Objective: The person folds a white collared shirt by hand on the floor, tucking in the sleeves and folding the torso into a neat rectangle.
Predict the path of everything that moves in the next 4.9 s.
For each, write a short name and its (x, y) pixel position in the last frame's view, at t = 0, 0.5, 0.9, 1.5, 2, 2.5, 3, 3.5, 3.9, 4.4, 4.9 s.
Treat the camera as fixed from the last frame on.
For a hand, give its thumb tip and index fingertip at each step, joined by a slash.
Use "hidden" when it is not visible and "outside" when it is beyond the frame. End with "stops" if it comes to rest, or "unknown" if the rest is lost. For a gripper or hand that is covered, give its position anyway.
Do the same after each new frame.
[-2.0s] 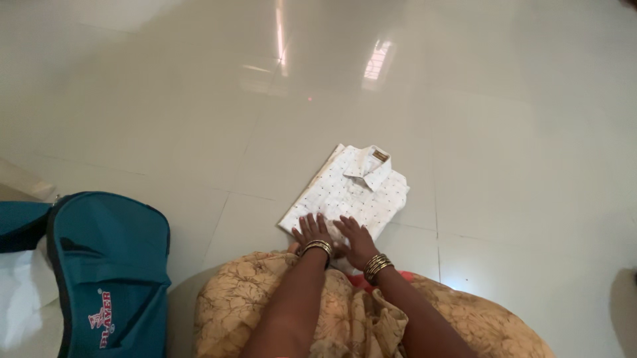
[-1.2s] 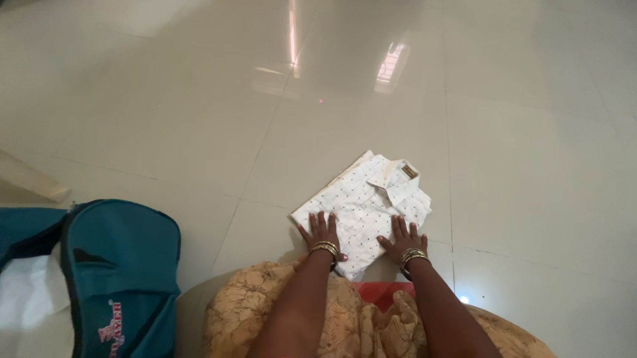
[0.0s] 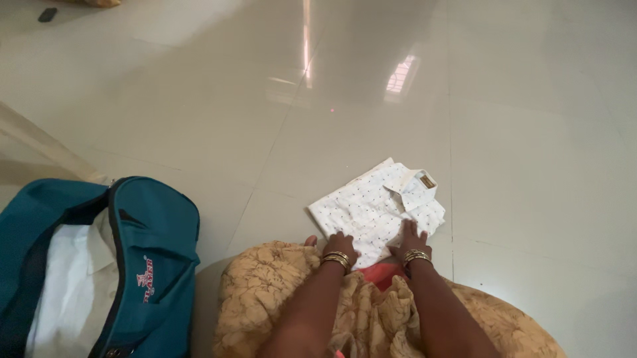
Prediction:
white patterned collared shirt: (375, 211) (371, 206) (371, 203) (371, 202) (372, 203) (374, 203) (371, 206) (372, 202) (373, 207) (376, 196) (369, 202)
left hand: (358, 254)/(346, 232) (340, 225)/(310, 205) (341, 226)/(311, 208) (334, 215)/(300, 199) (335, 221)/(314, 212) (335, 222)/(325, 217) (341, 220)/(326, 222) (344, 189)/(342, 194) (351, 192)/(346, 194) (350, 191)/(349, 174) (351, 198)/(351, 195)
right hand: (387, 251)/(406, 221) (384, 233)/(405, 236) (392, 228)/(412, 227) (387, 229)/(392, 233) (388, 227)/(395, 229) (384, 229)/(406, 221) (396, 213)/(391, 206) (397, 210)/(389, 207) (399, 206)/(388, 207) (413, 197)/(408, 186) (400, 210)/(393, 211)

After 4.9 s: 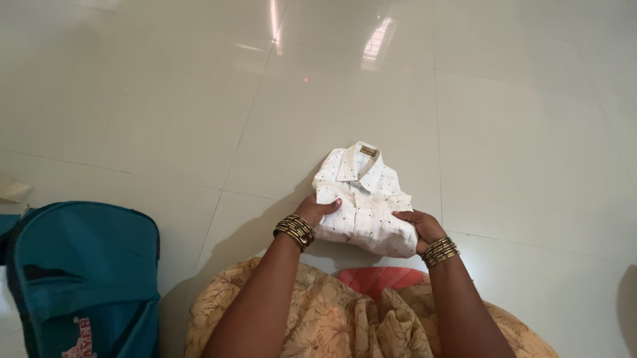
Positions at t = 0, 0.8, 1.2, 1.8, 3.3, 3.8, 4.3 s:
white patterned collared shirt: (362, 204) (378, 199) (357, 209) (359, 200) (356, 198) (362, 214) (365, 216)
left hand: (341, 202)/(340, 194) (342, 200)/(336, 185) (325, 225)/(307, 210) (311, 198)/(299, 185) (332, 177)/(355, 182) (350, 188)/(353, 194) (368, 229)/(376, 200)
right hand: (397, 213)/(389, 213) (410, 210)/(419, 178) (383, 233)/(390, 226) (393, 208)/(394, 197) (365, 208)/(368, 201) (396, 203)/(391, 188) (398, 201)/(385, 189)

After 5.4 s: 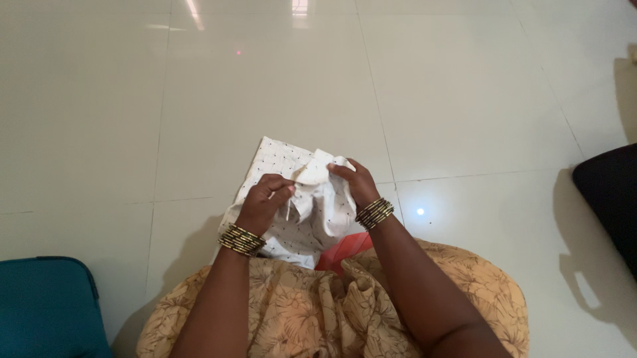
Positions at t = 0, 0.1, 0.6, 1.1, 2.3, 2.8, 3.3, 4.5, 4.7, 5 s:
white patterned collared shirt: (301, 206) (301, 206) (296, 208) (298, 209) (262, 183) (161, 207) (161, 199) (278, 180) (287, 178) (287, 168)
left hand: (291, 193)/(296, 189) (286, 185)/(289, 182) (292, 187)/(296, 182) (299, 192)/(298, 181) (187, 163)/(182, 158) (16, 231)/(22, 230) (5, 235)/outside (131, 193)/(107, 206) (202, 203)/(171, 198) (223, 209)/(197, 179)
right hand: (333, 166)/(332, 159) (340, 162)/(348, 152) (304, 191)/(307, 182) (305, 189)/(308, 190) (317, 202)/(311, 173) (297, 223)/(291, 200) (363, 140)/(356, 135) (380, 214)/(385, 173) (376, 196)/(382, 160) (365, 188)/(373, 158)

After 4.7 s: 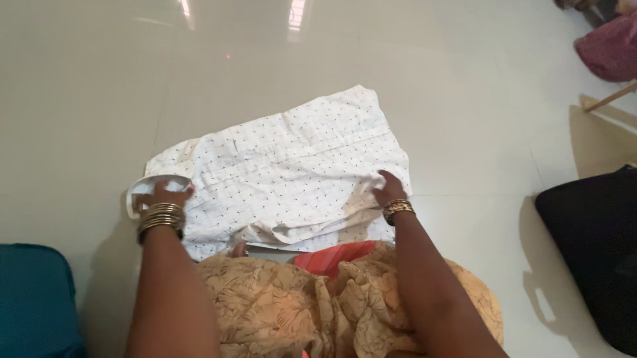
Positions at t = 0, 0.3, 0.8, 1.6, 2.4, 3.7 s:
white patterned collared shirt: (284, 177) (284, 167) (293, 159) (276, 162) (289, 155) (295, 166)
left hand: (195, 191)/(162, 183) (214, 200)/(192, 167) (179, 172)/(159, 173) (182, 210)/(175, 210) (193, 199)/(173, 203) (150, 177)/(139, 155)
right hand: (366, 204)/(375, 171) (356, 196)/(366, 168) (386, 176)/(399, 172) (398, 194)/(411, 187) (383, 188)/(392, 191) (430, 156)/(436, 148)

